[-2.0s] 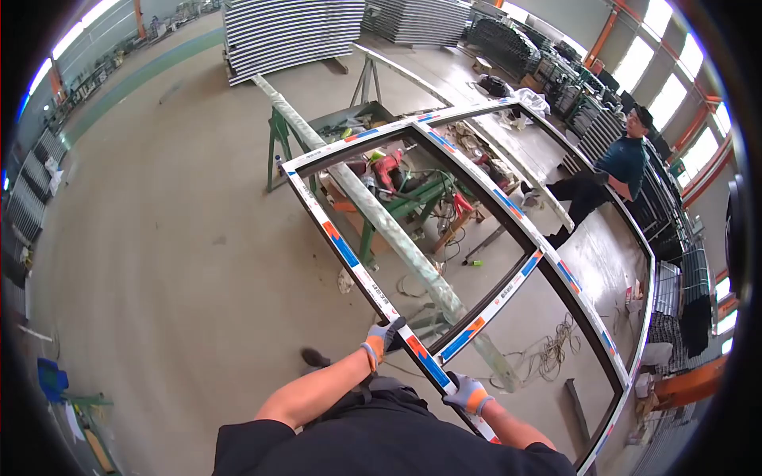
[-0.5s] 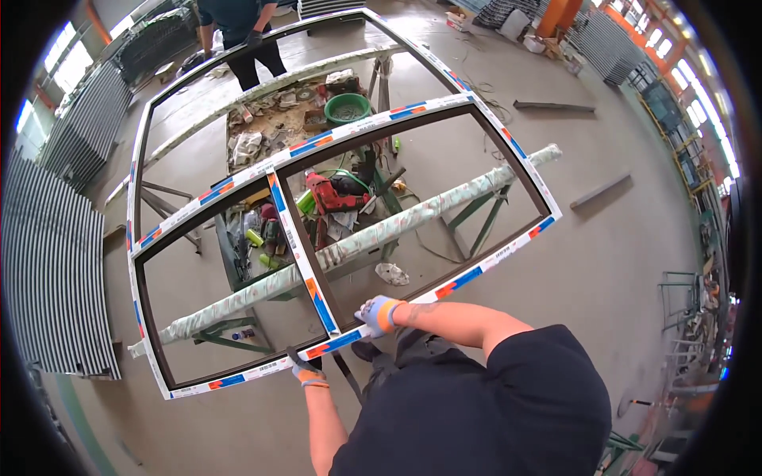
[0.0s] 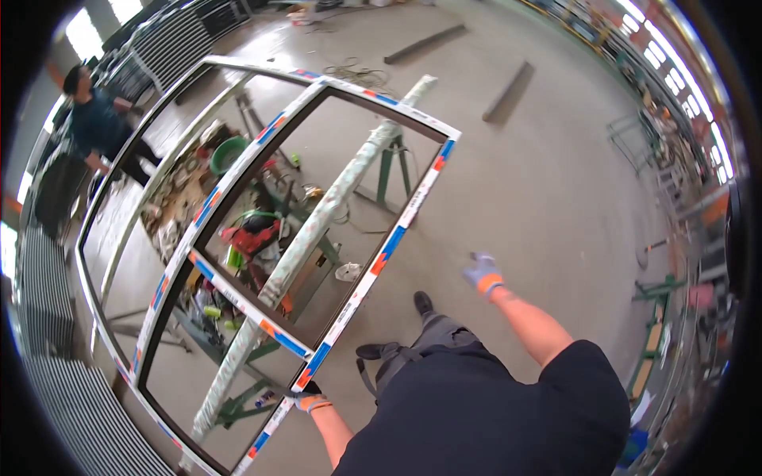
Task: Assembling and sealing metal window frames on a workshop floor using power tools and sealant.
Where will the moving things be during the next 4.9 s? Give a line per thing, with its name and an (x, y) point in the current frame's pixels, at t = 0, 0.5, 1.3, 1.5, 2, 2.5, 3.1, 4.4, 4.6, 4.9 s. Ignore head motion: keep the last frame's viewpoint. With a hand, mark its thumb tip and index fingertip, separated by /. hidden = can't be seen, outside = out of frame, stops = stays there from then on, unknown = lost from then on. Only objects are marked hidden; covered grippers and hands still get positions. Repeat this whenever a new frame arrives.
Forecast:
large white-taped window frame with dividers: (220, 196) (238, 181) stops
small brown window sash: hidden hidden hidden hidden hidden hidden hidden (226, 44) (226, 44) (254, 78)
left hand: (285, 387)/(290, 373) (319, 383)/(314, 383) (411, 139)/(398, 139) (393, 130)/(377, 138) (385, 136)/(378, 139) (405, 139)/(395, 145) (412, 137)/(410, 143) (334, 85)/(328, 89) (325, 76)/(319, 78) (306, 78)/(288, 86)
right hand: (468, 270)/(470, 263) (543, 355)/(544, 357) (559, 241)/(560, 245) (562, 246)/(565, 249) (544, 165)/(544, 167) (485, 77)/(486, 78) (437, 61)/(438, 61) (319, 29)/(321, 31) (289, 26)/(289, 28) (274, 64)/(274, 67)

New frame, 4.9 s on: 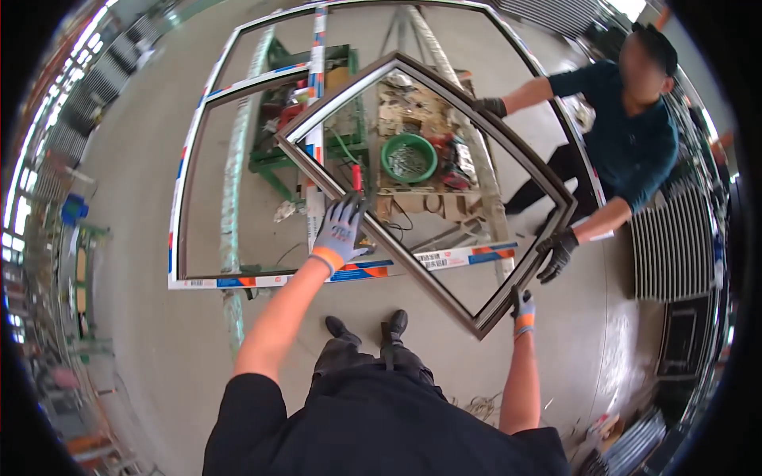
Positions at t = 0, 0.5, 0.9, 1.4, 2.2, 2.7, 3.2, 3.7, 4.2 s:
small brown window sash: (429, 190) (384, 214) (266, 219) (239, 201) (257, 189) (259, 191) (259, 197) (252, 203) (249, 201)
caulking gun with red handle: (356, 178) (356, 178) (356, 178) (356, 178) (356, 178) (349, 180) (349, 173) (347, 176) (377, 165)
left hand: (359, 253)/(349, 211) (326, 271)/(325, 251) (272, 321)/(261, 307) (263, 283)/(249, 276) (251, 288)/(239, 280) (247, 291)/(237, 282) (253, 284)/(243, 277) (251, 292)/(240, 286) (259, 286)/(247, 278)
right hand: (509, 285)/(511, 286) (481, 304)/(487, 288) (443, 259)/(443, 237) (345, 139)/(341, 130) (357, 189)/(359, 190) (351, 185)/(353, 182) (348, 193)/(350, 193) (344, 188)/(350, 192) (375, 185)/(377, 186)

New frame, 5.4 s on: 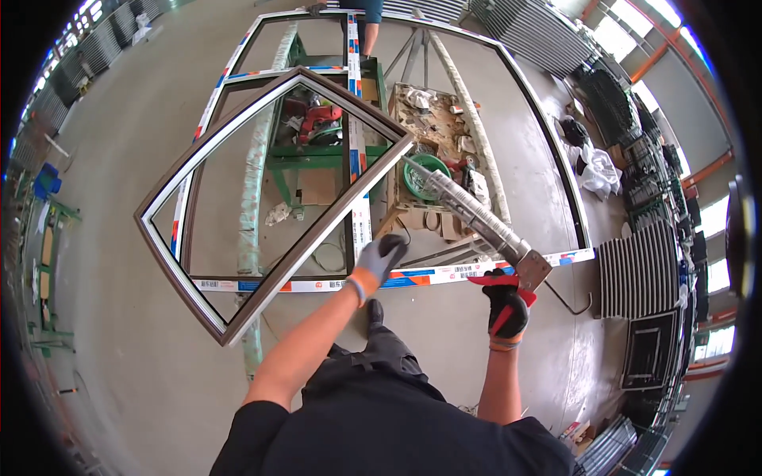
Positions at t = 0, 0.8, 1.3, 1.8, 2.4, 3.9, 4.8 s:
caulking gun with red handle: (488, 228) (498, 204) (496, 164) (486, 158) (485, 158) (267, 403) (246, 425)
left hand: (404, 246)/(403, 242) (458, 177)/(472, 188) (393, 256)/(389, 244) (364, 294)/(360, 282) (300, 379)/(304, 381) (277, 379)/(280, 372) (247, 394)/(260, 392)
right hand: (514, 298)/(512, 270) (512, 259)/(506, 238) (508, 213)/(497, 206) (499, 208)/(493, 199) (495, 209)/(487, 202) (334, 439)/(325, 421) (322, 459)/(297, 437)

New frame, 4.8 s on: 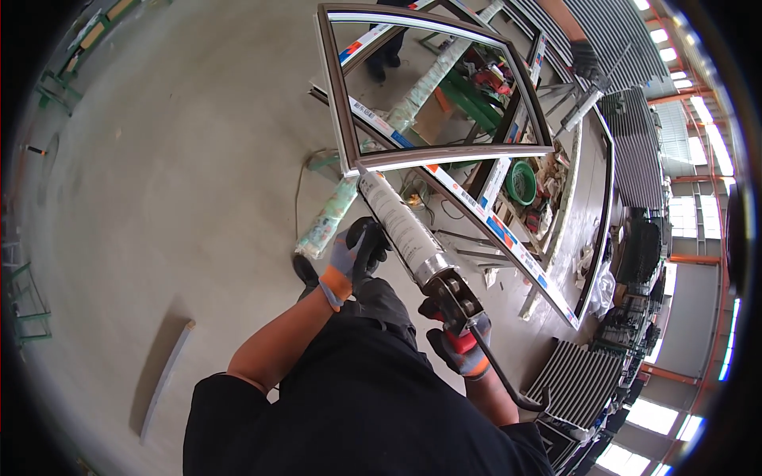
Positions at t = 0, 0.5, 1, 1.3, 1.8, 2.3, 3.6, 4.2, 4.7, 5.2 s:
caulking gun with red handle: (419, 250) (400, 241) (392, 139) (347, 28) outside (392, 106) (570, 272) (516, 204) hidden hidden
left hand: (374, 226)/(382, 234) (367, 219)/(379, 228) (315, 244)/(321, 238) (258, 290)/(264, 296) (262, 334)/(269, 339) (249, 286)/(244, 278) (473, 206)/(477, 191) (481, 197)/(483, 189) (482, 202)/(484, 197) (480, 203)/(482, 199)
right hand: (433, 335)/(434, 296) (420, 329)/(420, 311) (409, 216)/(416, 181) (353, 63)/(361, 70) outside (419, 163)/(403, 156) (565, 301)/(561, 290) (513, 202)/(510, 205) (469, 166)/(468, 168) (465, 167)/(462, 169)

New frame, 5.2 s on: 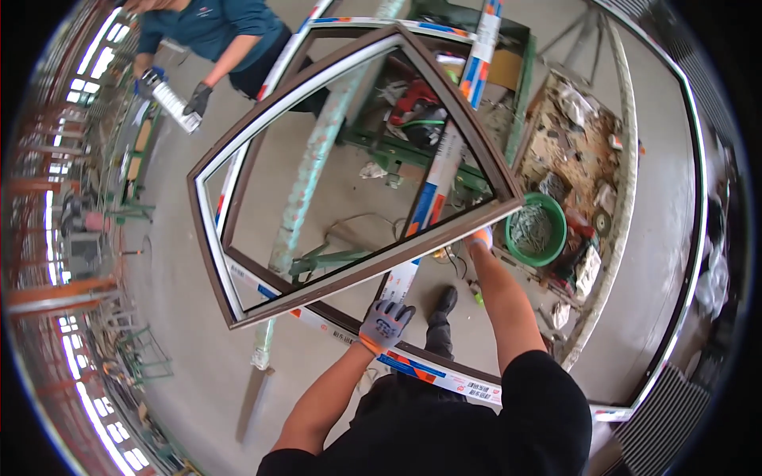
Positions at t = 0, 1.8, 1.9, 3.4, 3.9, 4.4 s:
small brown window sash: (351, 173) (351, 173) (351, 173) (351, 173) (344, 175) (334, 175)
left hand: (404, 320)/(411, 312) (273, 343)/(274, 341) (269, 339)/(270, 337) (246, 250)/(256, 257) (236, 255)/(256, 259) (235, 252)/(249, 259)
right hand: (467, 218)/(469, 218) (472, 347)/(475, 349) (471, 347)/(474, 349) (121, 36)/(120, 34) (481, 334)/(493, 339) (481, 334)/(494, 328)

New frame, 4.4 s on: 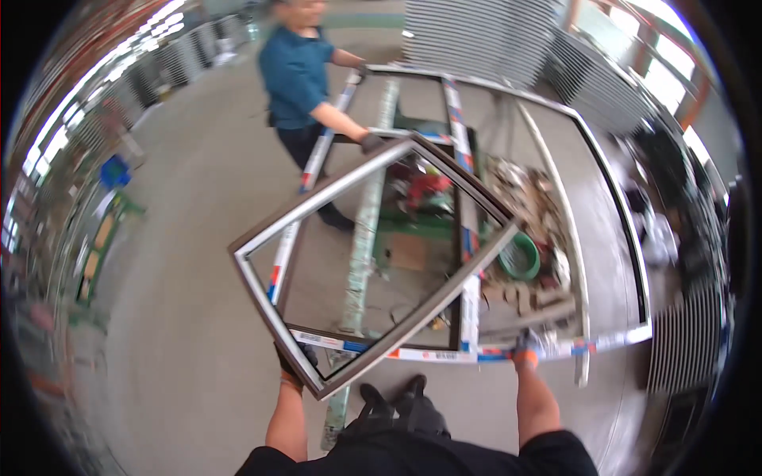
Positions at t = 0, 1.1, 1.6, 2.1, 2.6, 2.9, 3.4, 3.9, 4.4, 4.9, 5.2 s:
small brown window sash: (371, 256) (332, 233) (297, 207) (277, 167) (445, 227) (413, 241) (398, 240) (398, 240) (393, 238) (399, 243) (391, 246)
left hand: (278, 338)/(298, 343) (251, 347)/(277, 353) (226, 351)/(260, 356) (245, 346)/(273, 343) (361, 353)/(343, 323) (340, 359)/(332, 329) (328, 348)/(319, 322) (323, 347)/(313, 323) (329, 347)/(319, 324) (328, 338)/(321, 322) (367, 330)/(364, 318)

